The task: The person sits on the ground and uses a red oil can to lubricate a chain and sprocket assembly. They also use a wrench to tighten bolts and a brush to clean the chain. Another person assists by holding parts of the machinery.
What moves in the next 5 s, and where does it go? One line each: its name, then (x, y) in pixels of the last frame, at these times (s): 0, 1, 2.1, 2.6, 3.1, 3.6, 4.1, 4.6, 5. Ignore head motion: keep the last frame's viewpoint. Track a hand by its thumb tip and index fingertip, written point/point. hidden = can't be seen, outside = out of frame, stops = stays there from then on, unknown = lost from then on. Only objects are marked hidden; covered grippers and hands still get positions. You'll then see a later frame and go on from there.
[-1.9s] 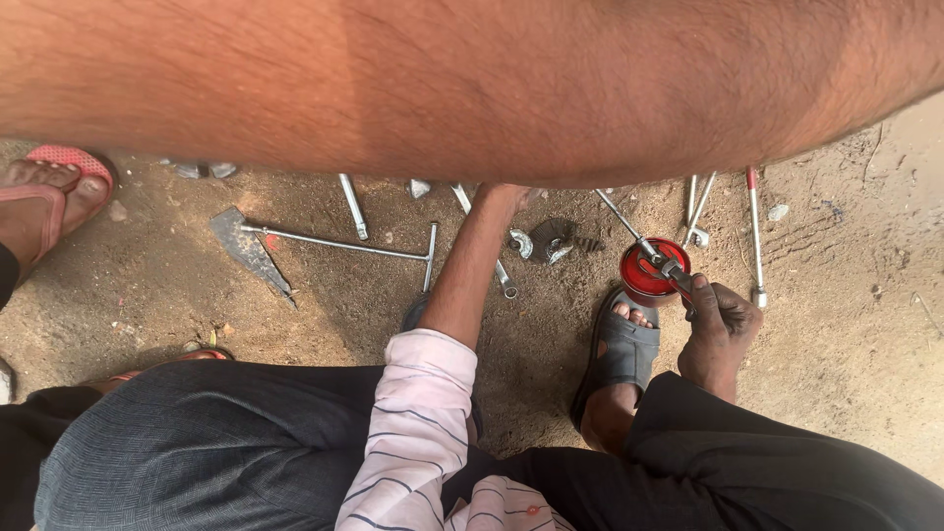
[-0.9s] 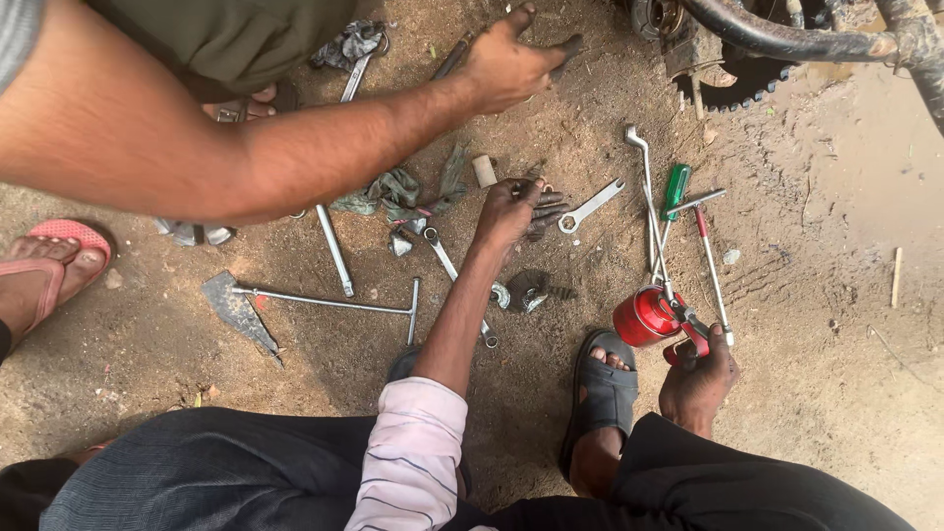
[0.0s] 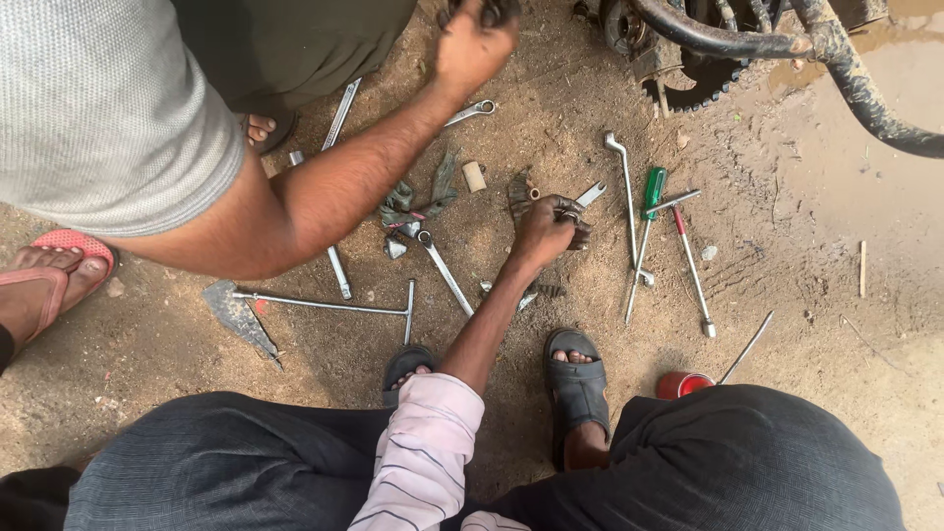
small metal spacer rings: (565, 215) (626, 261) (611, 278) (604, 282) (597, 286) (587, 263) hidden hidden hidden
left hand: (569, 223)/(576, 211) (627, 265)/(639, 250) (852, 65)/(861, 59) (830, 75)/(874, 40) (592, 297)/(613, 271) (590, 270)/(600, 257) (588, 239)/(600, 247) (587, 104)/(580, 111) (638, 88)/(611, 69)
right hand: (772, 411)/(766, 406) (769, 287)/(789, 280) (785, 224)/(810, 210) (754, 247)/(771, 233) (766, 224)/(779, 211) (726, 217)/(730, 205) (784, 138)/(765, 122) outside outside

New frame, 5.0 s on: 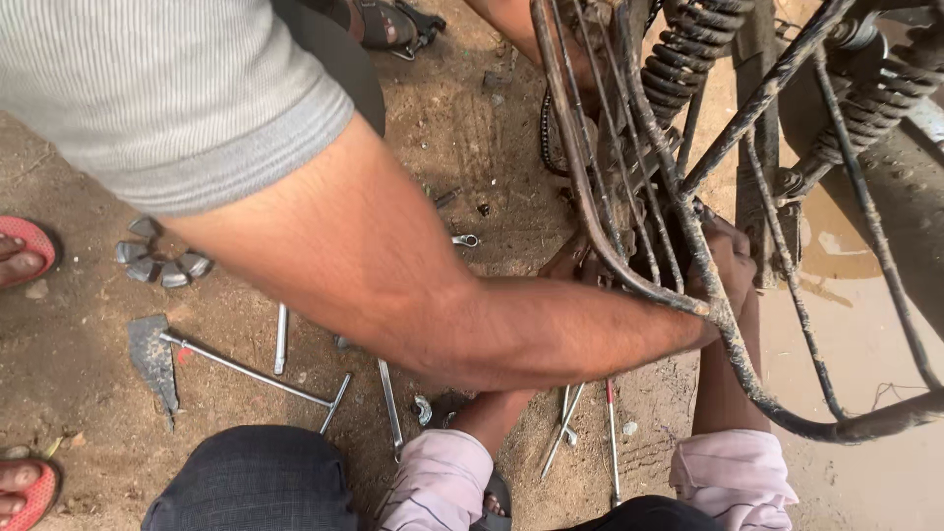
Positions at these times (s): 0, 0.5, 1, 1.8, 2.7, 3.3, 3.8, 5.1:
small metal spacer rings: hidden hidden (581, 226) hidden (581, 330) (559, 336) (543, 341) hidden
dark toothed sprocket: hidden hidden hidden (649, 243) (665, 260) (674, 258) (561, 241) (561, 241)
left hand: (605, 269)/(588, 245) (613, 253)/(587, 209) (607, 250)/(601, 233) (564, 286)/(581, 286) (567, 325)/(582, 319) (542, 328)/(558, 338) (527, 336)/(546, 337) (314, 483)/(304, 488)
right hand: (723, 233)/(720, 225) (725, 220)/(711, 210) (726, 216)/(702, 209) (759, 199)/(719, 194) (727, 239)/(686, 226) (724, 250)/(690, 242) (686, 272)/(662, 248) (677, 403)/(669, 396)

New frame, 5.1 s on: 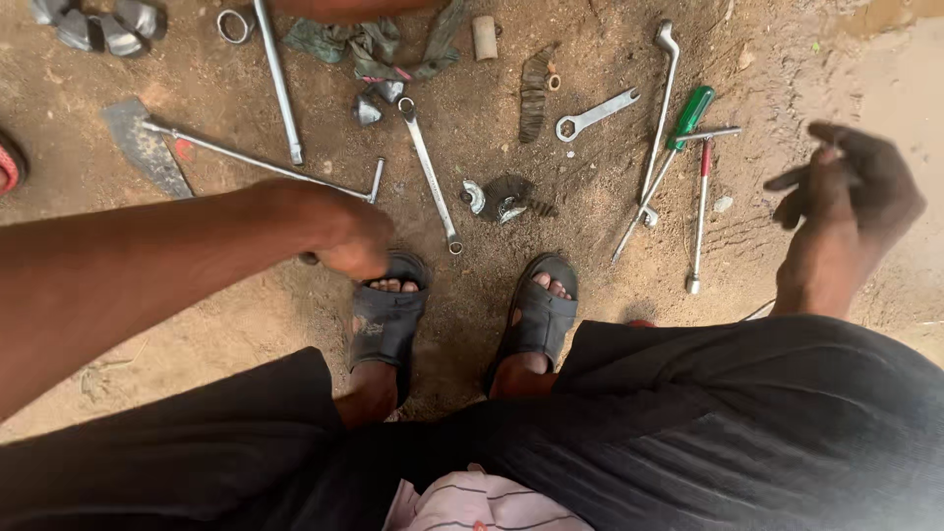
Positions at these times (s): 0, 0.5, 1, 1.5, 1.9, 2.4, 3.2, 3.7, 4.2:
red oil can: (639, 323) (639, 323) (720, 276) (881, 182) (876, 151) (867, 150) (878, 148) (874, 143) (869, 145)
left hand: (365, 268)/(355, 273) (395, 263)/(412, 255) (375, 248)/(387, 234) (743, 92)/(743, 79) outside outside outside outside/(822, 5) (825, 6)/(825, 3)
right hand: (824, 168)/(807, 164) (639, 362)/(636, 375) (780, 361)/(762, 363) outside outside outside outside outside outside

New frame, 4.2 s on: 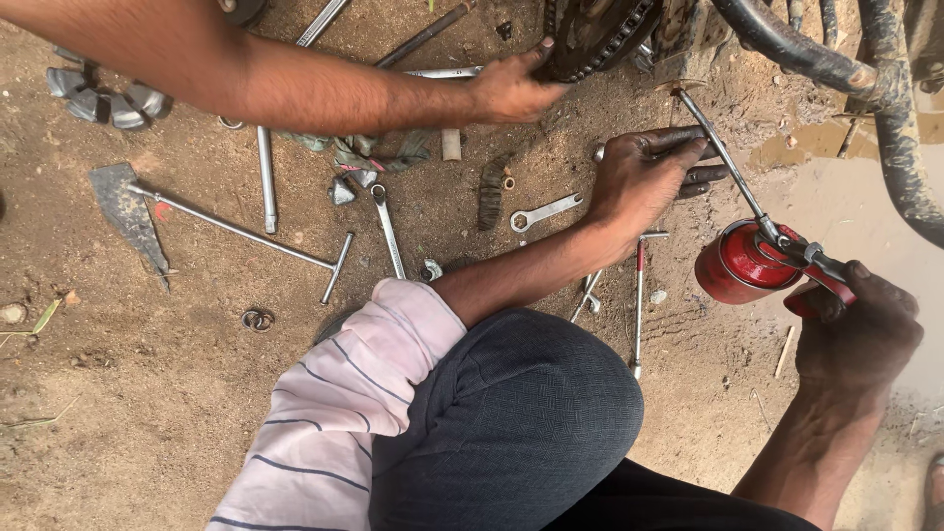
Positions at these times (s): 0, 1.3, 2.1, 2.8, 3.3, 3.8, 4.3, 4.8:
red oil can: (748, 261) (750, 284) (720, 308) (634, 382) (634, 382) (634, 382) hidden hidden
short flat steel wrench: (547, 211) (547, 211) (547, 211) (547, 211) (552, 217) (563, 199) (714, 141) (713, 112)
left hand: (697, 150)/(700, 146) (700, 160)/(704, 162) (686, 190)/(688, 183) (454, 211)/(463, 195) (443, 272)/(454, 261) (462, 275)/(474, 265) (670, 173)/(662, 148) (684, 146)/(679, 134)
right hand: (859, 280)/(847, 277) (852, 309)/(830, 304) (810, 341)/(791, 337) (596, 400)/(589, 399) (556, 211)/(570, 223) (557, 218)/(568, 224) (733, 156)/(729, 138) (718, 127)/(721, 118)

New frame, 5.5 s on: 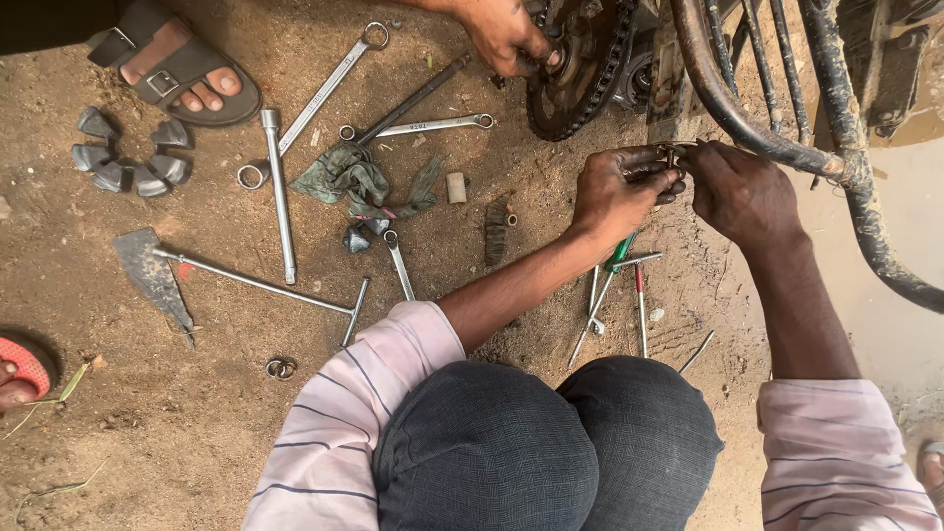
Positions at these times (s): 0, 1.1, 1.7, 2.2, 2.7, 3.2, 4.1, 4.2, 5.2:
short flat steel wrench: (690, 146) (731, 176) (698, 155) (703, 158) (702, 166) hidden hidden hidden (700, 175)
left hand: (669, 177)/(668, 167) (671, 171)/(664, 178) (678, 163)/(674, 166) (670, 162)/(666, 167) (678, 169)/(669, 176) (680, 174)/(669, 166) (760, 149)/(790, 113) (752, 154)/(783, 116) (620, 207)/(609, 198)
right hand: (700, 163)/(687, 155) (798, 169)/(755, 155) (735, 145)/(718, 158) (762, 153)/(730, 140) (683, 142)/(686, 139) (698, 136)/(691, 123) (667, 142)/(697, 130) (668, 137)/(703, 121) (716, 165)/(705, 162)

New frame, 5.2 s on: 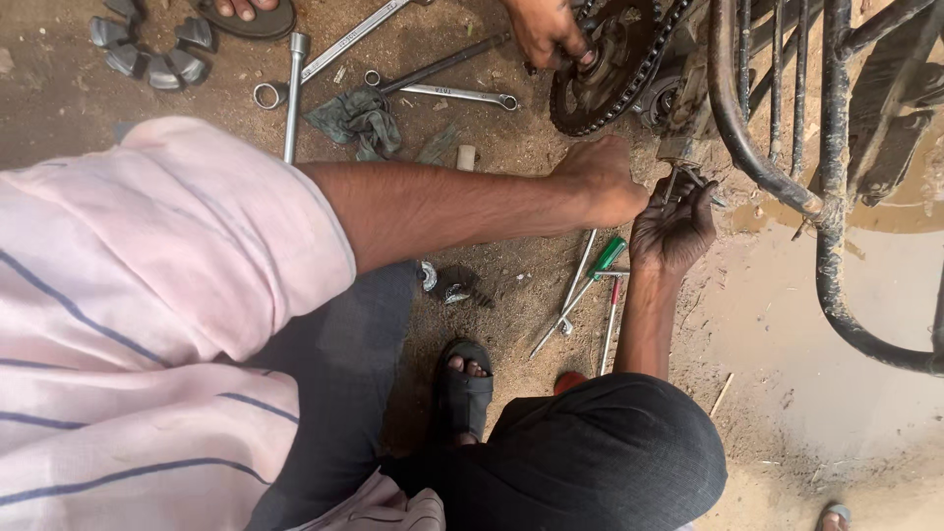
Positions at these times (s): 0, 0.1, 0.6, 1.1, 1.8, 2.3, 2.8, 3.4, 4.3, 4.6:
short flat steel wrench: (699, 183) (699, 180) (727, 204) (725, 175) (666, 155) (678, 152) (694, 164) (680, 195) (662, 235) (677, 193)
left hand: (621, 196)/(613, 187) (633, 203)/(620, 204) (681, 181)/(667, 166) (683, 168)/(660, 167) (681, 165)/(668, 155) (651, 163)/(610, 131) (638, 174)/(611, 125) (596, 170)/(611, 173) (645, 213)/(645, 201) (668, 195)/(667, 176)
right hand: (713, 184)/(705, 178) (713, 185)/(708, 176) (701, 192)/(710, 179) (763, 186)/(758, 172) (655, 176)/(655, 159) (674, 177)/(679, 181) (702, 184)/(719, 174) (590, 155)/(590, 156) (666, 244)/(669, 238) (665, 212)/(667, 200)

